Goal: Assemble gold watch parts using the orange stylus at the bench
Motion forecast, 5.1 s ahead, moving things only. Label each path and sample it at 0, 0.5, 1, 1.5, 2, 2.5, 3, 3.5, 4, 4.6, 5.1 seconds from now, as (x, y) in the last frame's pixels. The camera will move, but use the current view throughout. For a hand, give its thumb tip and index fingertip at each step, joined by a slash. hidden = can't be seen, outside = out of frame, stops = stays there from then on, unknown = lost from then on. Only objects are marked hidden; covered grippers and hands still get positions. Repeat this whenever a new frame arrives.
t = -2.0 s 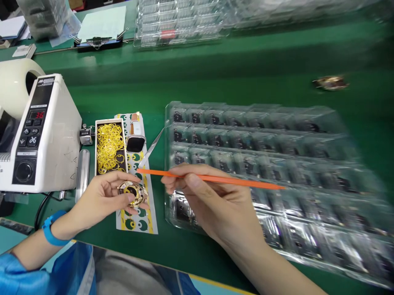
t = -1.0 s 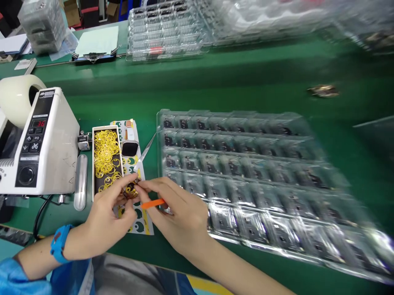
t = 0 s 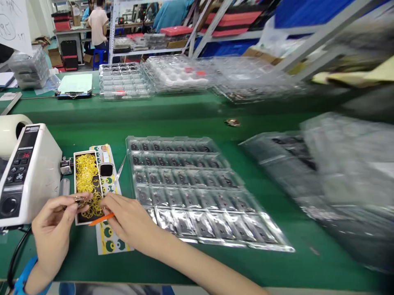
orange stylus: (102, 219) (192, 179) (236, 169) (158, 169) (112, 182) (107, 188) (113, 195) (128, 212) (146, 251) (143, 197) (137, 202)
gold watch case: (81, 201) (77, 202) (85, 196) (95, 206) (69, 190) (82, 192) (82, 189) (105, 204) (110, 210) (112, 207) (112, 208)
small black watch insert: hidden hidden hidden (153, 174) (112, 191) (100, 203) (107, 211) (115, 220) (114, 227) (113, 208) (112, 209)
left hand: (75, 202)/(73, 202) (69, 196)/(69, 197) (87, 198)/(83, 184) (103, 207)/(106, 199) (76, 196)/(80, 195) (94, 204)/(98, 201) (89, 199)/(96, 200) (111, 216)/(113, 219) (110, 213)/(114, 214) (110, 217)/(114, 192) (113, 218)/(117, 197)
right hand: (109, 211)/(101, 212) (189, 180)/(181, 178) (224, 177)/(233, 182) (151, 179)/(147, 160) (106, 197)/(97, 170) (95, 208)/(83, 172) (101, 216)/(91, 174) (114, 222)/(103, 179) (129, 221)/(117, 225) (118, 203)/(121, 214) (118, 204)/(121, 215)

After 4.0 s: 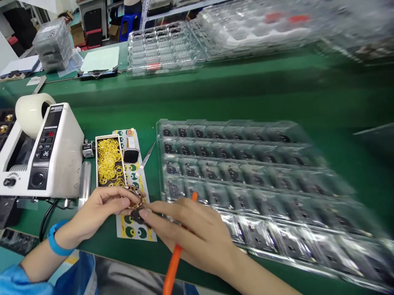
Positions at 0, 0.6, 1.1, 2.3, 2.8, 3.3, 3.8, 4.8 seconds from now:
orange stylus: (178, 248) (177, 189) (168, 194) (171, 231) (162, 227) (159, 226) (176, 216) (167, 220)
gold watch case: (134, 197) (136, 194) (136, 195) (134, 198) (133, 204) (132, 205) (129, 204) (130, 202)
small black watch insert: (138, 216) (137, 196) (136, 196) hidden hidden hidden hidden hidden
left hand: (134, 200)/(138, 201) (132, 203)/(138, 179) (136, 205)/(142, 185) (139, 201)/(123, 196) (136, 204)/(139, 194) (134, 206)/(139, 195) (137, 203)/(130, 201) (127, 199)/(137, 193)
right hand: (157, 212)/(142, 213) (144, 192)/(146, 203) (144, 192)/(146, 203) (144, 213)/(132, 211) (145, 202)/(137, 200) (144, 206)/(136, 200) (145, 198)/(141, 204) (134, 200)/(149, 222)

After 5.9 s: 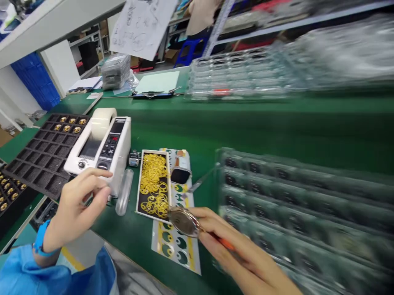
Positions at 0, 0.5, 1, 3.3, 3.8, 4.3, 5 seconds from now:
orange stylus: (226, 244) (238, 229) (239, 228) (220, 187) (338, 214) (256, 242) (249, 253)
gold watch case: (184, 221) (227, 208) (222, 198) (294, 141) stops
gold watch case: (77, 129) hidden hidden hidden (167, 200) (169, 191) (178, 199)
left hand: (108, 190)/(110, 204) (194, 220)/(184, 236) (189, 219)/(182, 233) unknown
right hand: (198, 229)/(192, 241) (218, 223)/(213, 246) (218, 220)/(211, 244) (222, 188)/(222, 198) (318, 191)/(237, 192) (210, 219)/(197, 214) (210, 223)/(196, 215)

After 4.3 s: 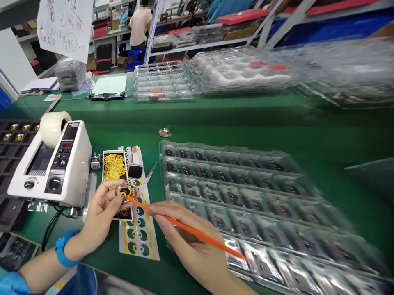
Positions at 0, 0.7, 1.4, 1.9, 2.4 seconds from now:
orange stylus: (185, 228) (182, 240) (199, 243) (172, 255) (155, 216)
gold watch case: (126, 193) (133, 199) (132, 204) (131, 210) (133, 214)
left hand: (125, 195)/(124, 185) (134, 202)/(134, 185) (137, 204)/(138, 192) (138, 209)/(139, 204) (135, 218)/(145, 195)
right hand: (156, 215)/(145, 214) (156, 219)/(145, 214) (170, 221)/(151, 214) (159, 220)/(147, 217) (146, 205)/(143, 211)

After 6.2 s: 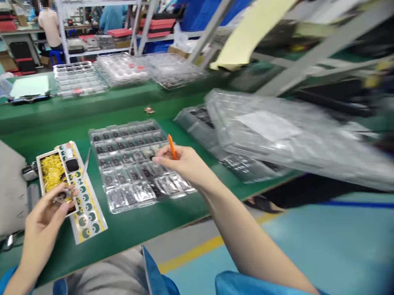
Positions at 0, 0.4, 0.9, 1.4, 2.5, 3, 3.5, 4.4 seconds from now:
orange stylus: (172, 147) (91, 182) (111, 216) (102, 181) (94, 192) (91, 186) (103, 226) (95, 211)
gold watch case: (63, 196) (72, 194) (70, 203) (79, 196) (77, 198) (75, 199) (75, 202) (75, 206)
small black watch insert: (153, 158) (77, 199) (83, 199) (81, 196) (78, 199) (76, 198) hidden hidden
left hand: (67, 202)/(63, 185) (77, 202)/(81, 210) (73, 203)/(76, 191) (79, 207)/(78, 179) (80, 201)/(81, 188) (77, 197)/(75, 190) (77, 201)/(70, 203) (79, 205)/(80, 194)
right hand: (148, 158)/(156, 162) (73, 201)/(84, 202) (91, 195)/(79, 201) (84, 193)/(88, 199) (83, 193)/(82, 200) (80, 193)/(83, 196) (84, 213)/(79, 219) (81, 200)/(76, 202)

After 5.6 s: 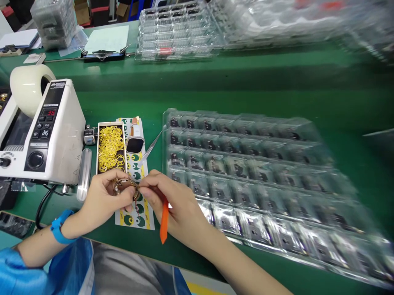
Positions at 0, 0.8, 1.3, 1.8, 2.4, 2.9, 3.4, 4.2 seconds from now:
orange stylus: (164, 221) (176, 203) (177, 196) (178, 191) (179, 182) (177, 180) (179, 187) (174, 184)
gold watch case: (127, 188) (130, 188) (134, 185) (138, 183) (142, 187) (143, 186) (143, 182) (136, 196)
left hand: (140, 191)/(130, 188) (127, 181)/(137, 178) (23, 200)/(64, 192) (34, 198)/(39, 214) (140, 187)/(128, 204) (136, 183)/(124, 203) (123, 174)/(115, 188) (159, 216)/(160, 188)
right hand: (141, 186)/(141, 196) (139, 181)/(151, 206) unknown

